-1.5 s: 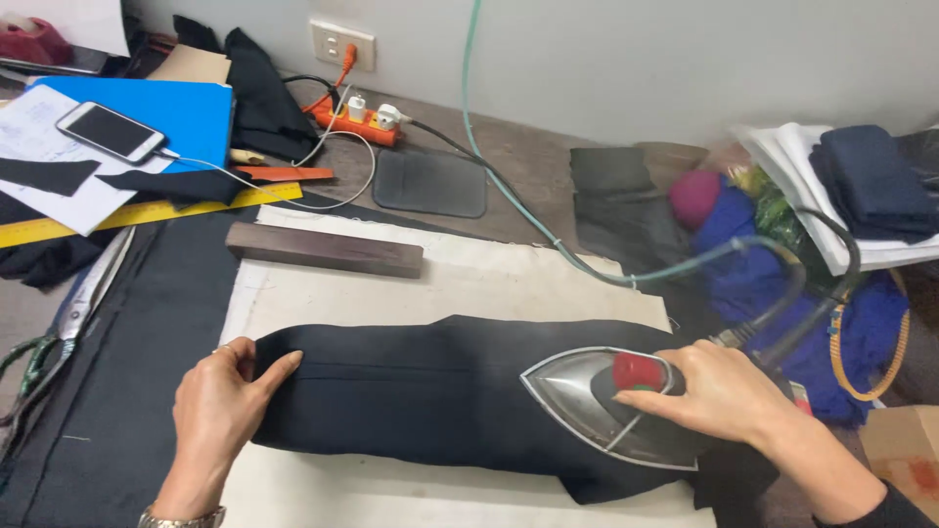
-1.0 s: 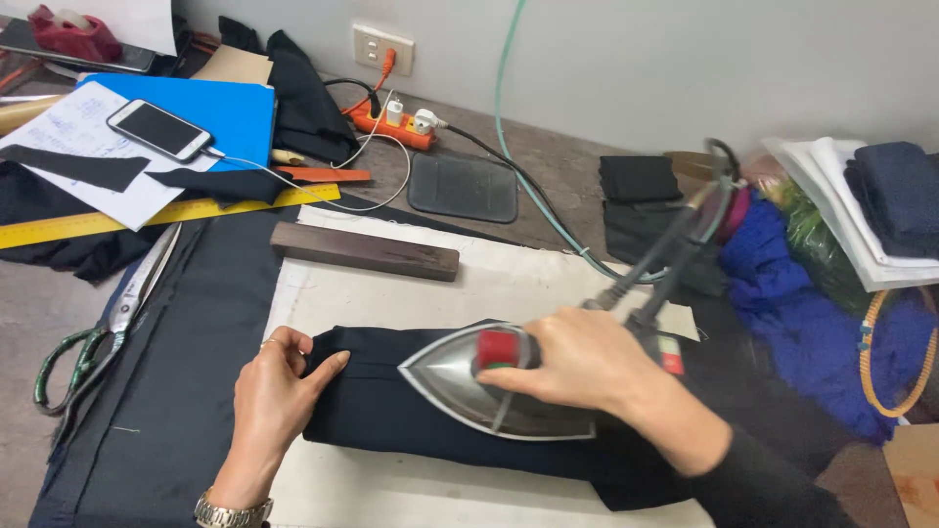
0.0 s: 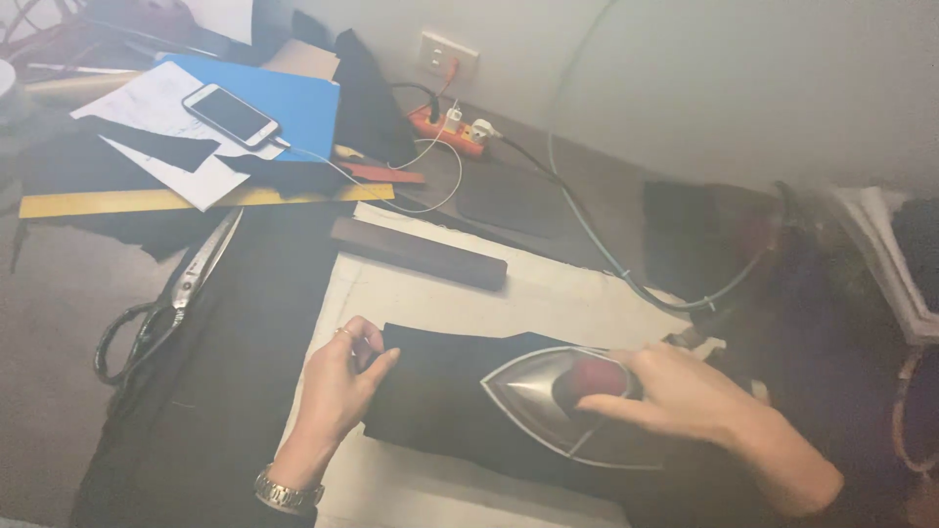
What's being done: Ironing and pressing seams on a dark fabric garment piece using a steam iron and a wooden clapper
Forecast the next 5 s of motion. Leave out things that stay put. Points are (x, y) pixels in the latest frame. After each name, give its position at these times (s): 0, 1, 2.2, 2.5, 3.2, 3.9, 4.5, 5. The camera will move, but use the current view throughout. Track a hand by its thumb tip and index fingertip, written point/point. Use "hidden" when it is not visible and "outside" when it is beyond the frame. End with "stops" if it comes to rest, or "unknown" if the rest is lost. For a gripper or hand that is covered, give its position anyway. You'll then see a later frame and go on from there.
steam iron with red knob: (584, 403) (494, 388) (516, 410) (609, 425) (781, 464) (626, 419) (636, 422) (794, 464)
dark wooden clapper: (420, 254) (420, 254) (185, 241) (219, 322) (409, 370) (172, 312) (279, 356) (439, 386)
left hand: (393, 354)/(376, 358) (332, 316)/(331, 307) (209, 323)/(201, 294) (240, 398)/(214, 352) (416, 412)/(406, 352) (157, 364)/(167, 328) (273, 407)/(250, 334) (458, 430)/(442, 368)
right hand: (583, 405)/(626, 396) (491, 370)/(519, 347) (451, 383)/(534, 383) (554, 404)/(619, 402) (771, 459)/(795, 456) (592, 410)/(627, 397) (581, 409)/(665, 397) (793, 453)/(826, 462)

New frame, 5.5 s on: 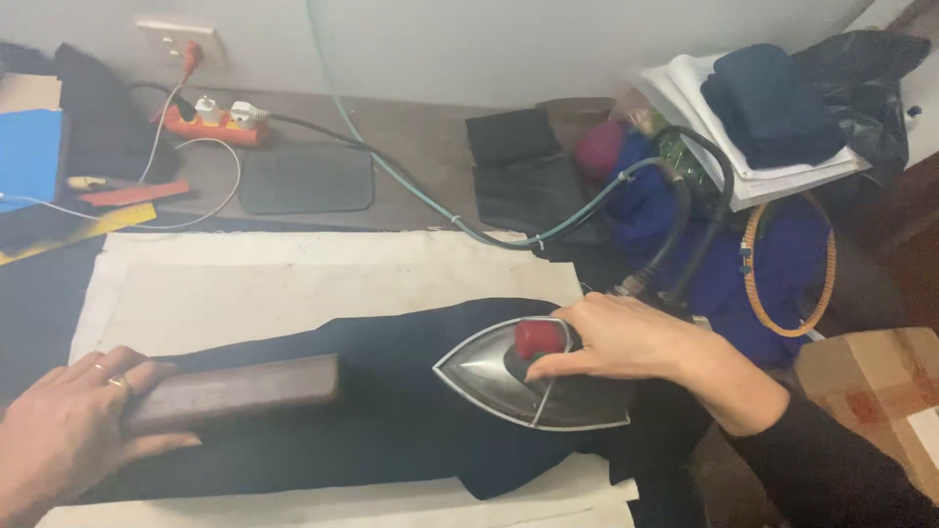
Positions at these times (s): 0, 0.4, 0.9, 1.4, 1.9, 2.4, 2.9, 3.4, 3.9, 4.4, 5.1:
steam iron with red knob: (543, 373) (650, 383) (709, 365) (452, 206) (351, 207) (339, 199) stops
dark wooden clapper: (173, 402) (170, 399) (238, 397) (323, 400) (298, 405) (311, 388) (462, 373) (507, 371) (505, 329) (571, 364) (422, 377)
left hand: (192, 444)/(168, 379) (191, 440)/(173, 371) (276, 435)/(251, 378) (363, 431)/(322, 370) (346, 398)/(314, 384) (176, 374)/(212, 354) (100, 401)/(105, 365) (101, 405)/(106, 368) (106, 401)/(109, 362) (99, 408)/(108, 363) (67, 411)/(82, 375)
right hand: (526, 377)/(574, 356) (652, 358)/(687, 364) (718, 328)/(721, 340) (417, 174)/(441, 174) (310, 183)/(336, 158) (322, 456)/(286, 379) (471, 405)/(439, 350) (503, 398)/(483, 345) (492, 372)/(485, 294) (563, 400)/(554, 338) (399, 416)/(394, 346)

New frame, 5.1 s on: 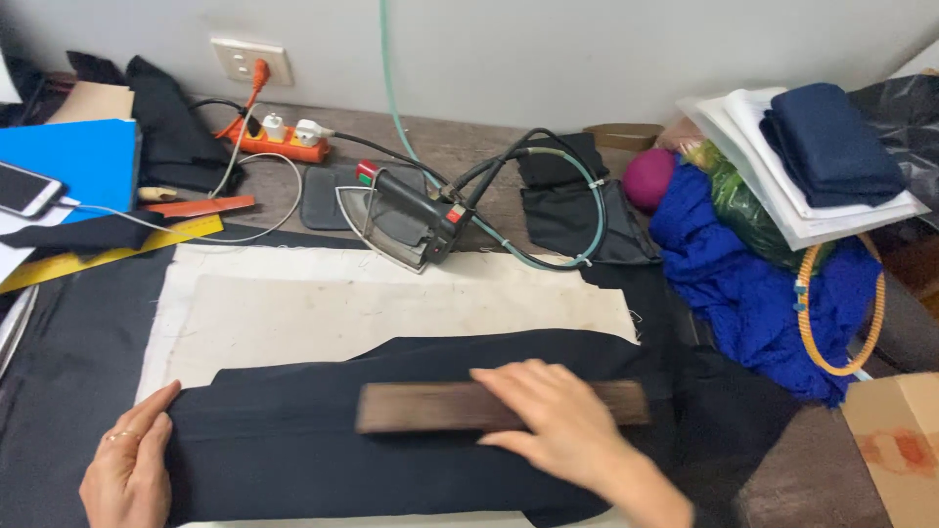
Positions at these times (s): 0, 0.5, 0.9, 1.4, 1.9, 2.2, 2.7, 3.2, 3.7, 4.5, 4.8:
dark wooden clapper: (503, 406) (339, 404) (341, 391) (352, 363) (312, 424) (340, 425) (572, 409) (639, 394) (633, 372) (359, 411) (320, 422)
left hand: (159, 421)/(171, 386) (151, 415)/(152, 379) (158, 420)/(165, 387) (164, 420)/(178, 387) (129, 422)/(165, 394) (160, 421)/(167, 397) (319, 428)/(314, 365) (319, 425)/(312, 364) (283, 431)/(271, 372) (169, 462)/(129, 389) (110, 473)/(87, 407)
right hand: (481, 444)/(476, 373) (329, 445)/(311, 363) (332, 421)/(320, 351) (341, 394)/(315, 334) (311, 464)/(271, 394) (342, 464)/(304, 394) (566, 438)/(540, 377) (624, 421)/(609, 360) (618, 412)/(606, 331) (325, 451)/(308, 374) (291, 461)/(261, 389)

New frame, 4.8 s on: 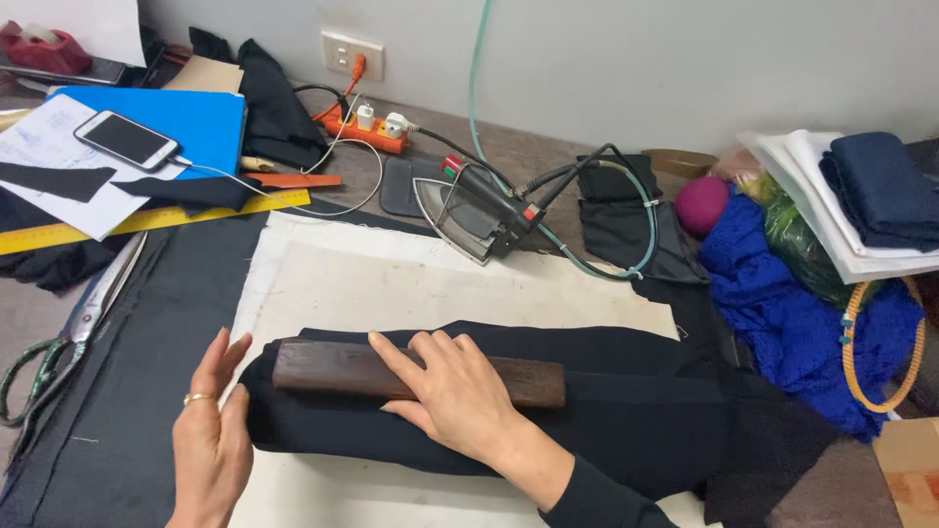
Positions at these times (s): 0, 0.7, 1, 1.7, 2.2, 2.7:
dark wooden clapper: (418, 374) (524, 388) (637, 400) (634, 376) (543, 361) (442, 375)
left hand: (237, 393)/(225, 332) (248, 376)/(267, 350) (333, 361)/(333, 325) (389, 359)/(369, 313) (323, 349)/(322, 307) (392, 390)/(395, 331)
right hand: (388, 407)/(375, 336) (500, 420)/(481, 352) (619, 428)/(599, 364) (602, 413)/(604, 334) (512, 389)/(503, 324) (429, 410)/(413, 346)

